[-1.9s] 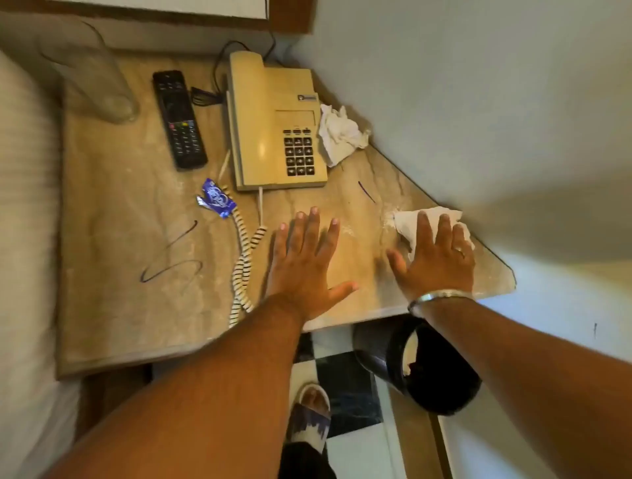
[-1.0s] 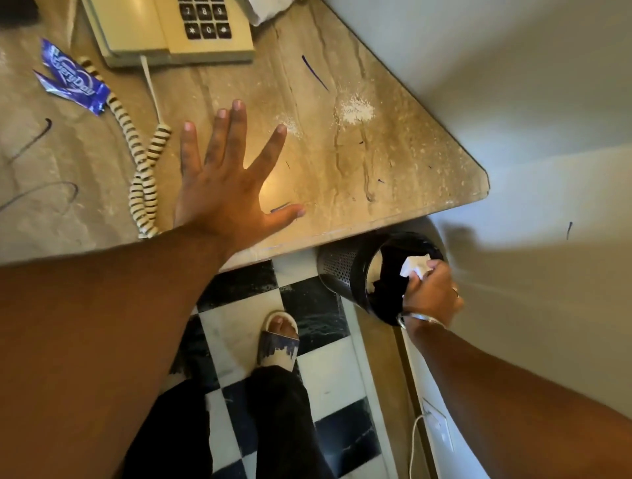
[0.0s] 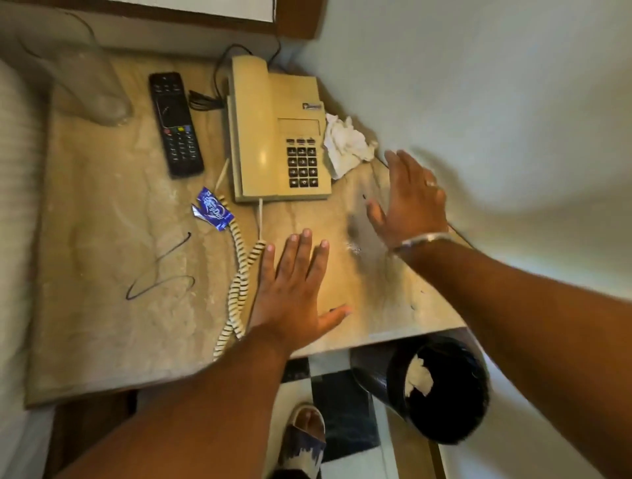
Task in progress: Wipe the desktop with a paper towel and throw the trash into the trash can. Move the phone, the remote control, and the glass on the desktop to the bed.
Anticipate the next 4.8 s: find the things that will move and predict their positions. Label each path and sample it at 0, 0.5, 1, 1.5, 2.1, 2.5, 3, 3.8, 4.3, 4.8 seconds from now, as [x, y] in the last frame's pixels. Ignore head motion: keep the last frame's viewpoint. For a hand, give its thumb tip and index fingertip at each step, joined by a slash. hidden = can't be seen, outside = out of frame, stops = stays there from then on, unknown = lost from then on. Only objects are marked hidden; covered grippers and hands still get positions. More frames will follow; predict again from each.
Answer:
crumpled white tissue: [347, 145] [339, 158] [439, 307] [424, 376] hidden hidden hidden hidden hidden hidden
blue sachet wrapper: [212, 209] [212, 209] [212, 209] [212, 209] [212, 209] [212, 209] [198, 211] [302, 274] [433, 375] hidden
left hand: [348, 305]/[320, 240] [347, 303]/[320, 238] [348, 305]/[320, 240] [347, 304]/[320, 242] [342, 312]/[312, 247] [202, 315]/[150, 251] [203, 312]/[157, 248] stops
right hand: [369, 199]/[391, 152] [351, 160]/[353, 145] [469, 323]/[464, 306] [427, 398]/[436, 377] [403, 341]/[427, 296] [216, 236]/[231, 203] [202, 230]/[223, 202] [293, 290]/[303, 280] [419, 384]/[435, 380] [412, 378]/[445, 382]

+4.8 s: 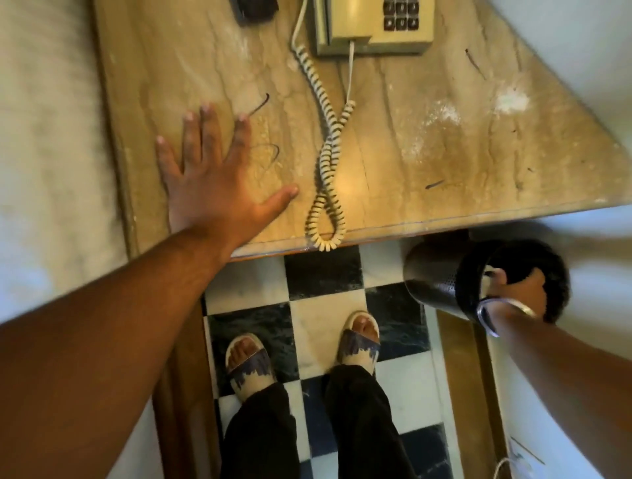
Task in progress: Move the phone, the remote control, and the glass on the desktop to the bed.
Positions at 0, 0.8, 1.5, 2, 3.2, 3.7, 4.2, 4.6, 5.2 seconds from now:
beige corded telephone: [375, 24] outside outside [320, 92] outside outside stops
black remote control: [255, 11] [255, 11] [255, 11] [255, 11] [255, 11] [255, 11] outside [206, 25] outside
left hand: [292, 187]/[234, 114] outside outside [282, 68]/[237, 61] outside [241, 4]/[226, 3] outside [216, 22]/[164, 31] outside
right hand: [500, 270]/[536, 275] outside outside [383, 34]/[373, 18] [127, 119]/[136, 122] outside outside outside/[226, 3] outside

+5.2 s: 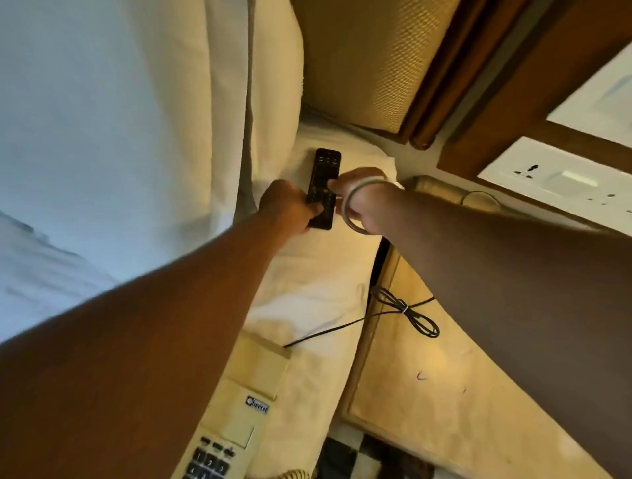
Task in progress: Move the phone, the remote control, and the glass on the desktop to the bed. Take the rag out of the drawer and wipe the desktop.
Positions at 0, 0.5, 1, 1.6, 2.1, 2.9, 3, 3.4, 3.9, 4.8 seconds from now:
clear drinking glass: [481, 201] [481, 201] [446, 213] [295, 232] [268, 232] stops
left hand: [321, 206]/[311, 206] [304, 209]/[298, 195] [328, 251]/[298, 190] [257, 296]/[250, 233] [321, 363]/[314, 294] [462, 436]/[465, 380] stops
right hand: [325, 185]/[330, 188] [445, 220]/[488, 191] [436, 220]/[470, 178] [260, 267]/[286, 206] [408, 388]/[424, 332] [405, 463]/[420, 431] [417, 467]/[431, 438] outside outside outside

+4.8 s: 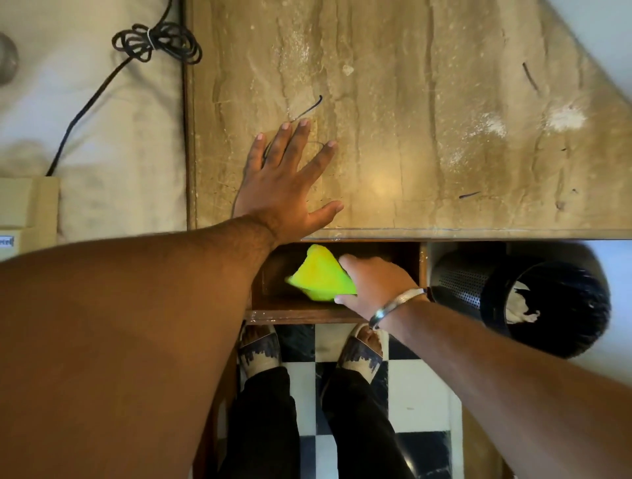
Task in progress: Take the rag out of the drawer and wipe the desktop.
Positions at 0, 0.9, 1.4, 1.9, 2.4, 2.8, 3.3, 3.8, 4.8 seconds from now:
yellow-green rag: [322, 276] [484, 177] [465, 125] [567, 114] [559, 133] [505, 197] [624, 180] [475, 26] [405, 192]
left hand: [338, 202]/[329, 140] [380, 150]/[380, 84] [375, 150]/[373, 88] [375, 152]/[370, 85] [377, 150]/[363, 81] [376, 150]/[359, 82] [377, 150]/[358, 87] [379, 153]/[358, 85] [300, 135]/[256, 86]
right hand: [332, 293]/[341, 265] [453, 167]/[494, 145] [433, 124]/[463, 84] [548, 87]/[599, 73] [526, 124]/[567, 87] [479, 221]/[492, 165] [583, 188]/[625, 154] [447, 36]/outside [383, 235]/[361, 186]

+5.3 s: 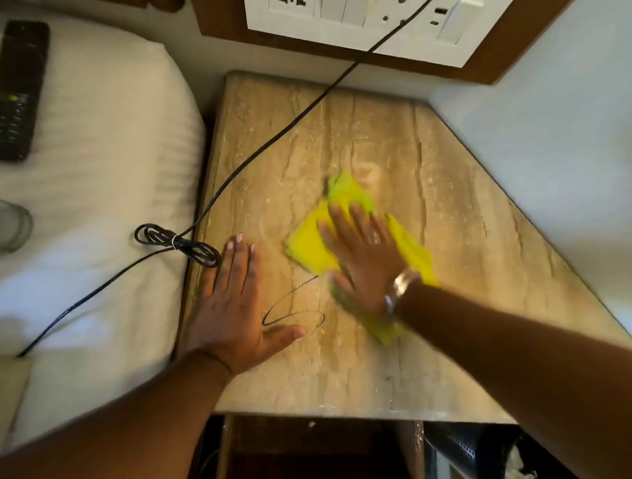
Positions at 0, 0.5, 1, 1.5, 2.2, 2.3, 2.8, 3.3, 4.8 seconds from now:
yellow-green rag: [357, 252] [387, 142] [422, 179] [441, 206] [388, 249] [391, 161] [342, 250] [346, 248] [265, 218]
left hand: [306, 323]/[254, 251] [307, 329]/[256, 250] [308, 329]/[258, 246] [307, 330]/[258, 246] [305, 325]/[260, 252] [305, 325]/[261, 251] [303, 326]/[259, 250] [377, 260]/[363, 207] [294, 217]/[271, 173]
right hand: [330, 271]/[327, 224] [354, 131]/[374, 105] [390, 179]/[403, 152] [410, 206]/[420, 179] [359, 271]/[353, 228] [361, 167]/[371, 134] [410, 251]/[431, 224] [420, 259]/[429, 230] [416, 261]/[429, 230]

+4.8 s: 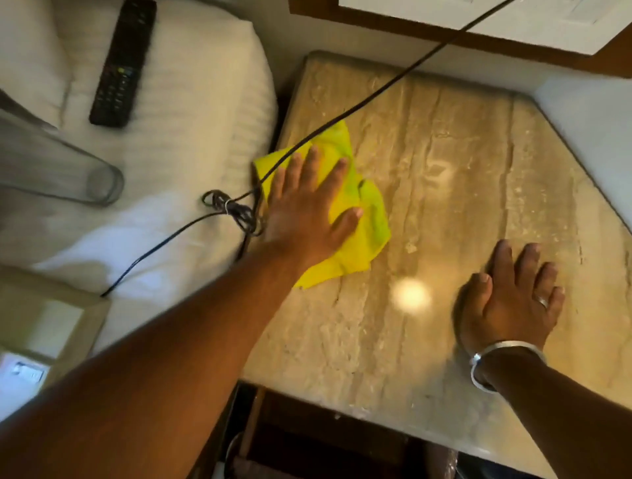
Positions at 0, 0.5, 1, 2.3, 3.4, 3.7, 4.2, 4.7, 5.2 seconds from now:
yellow-green rag: [324, 205] [359, 249] [362, 293] [331, 319] [414, 239] [458, 309] [529, 298] outside [627, 420]
left hand: [354, 209]/[337, 160] [390, 262]/[386, 208] [395, 310]/[397, 253] [343, 337]/[337, 275] [432, 249]/[411, 197] [340, 261]/[316, 214] [333, 275]/[321, 229] [336, 274]/[322, 233] [311, 305]/[308, 243]
right hand: [484, 278]/[507, 246] [487, 286]/[510, 256] [482, 278]/[508, 248] [478, 280]/[506, 248] [492, 274]/[504, 246] [418, 285]/[438, 237] [470, 293]/[488, 251] [616, 377]/outside [433, 324]/[490, 288]

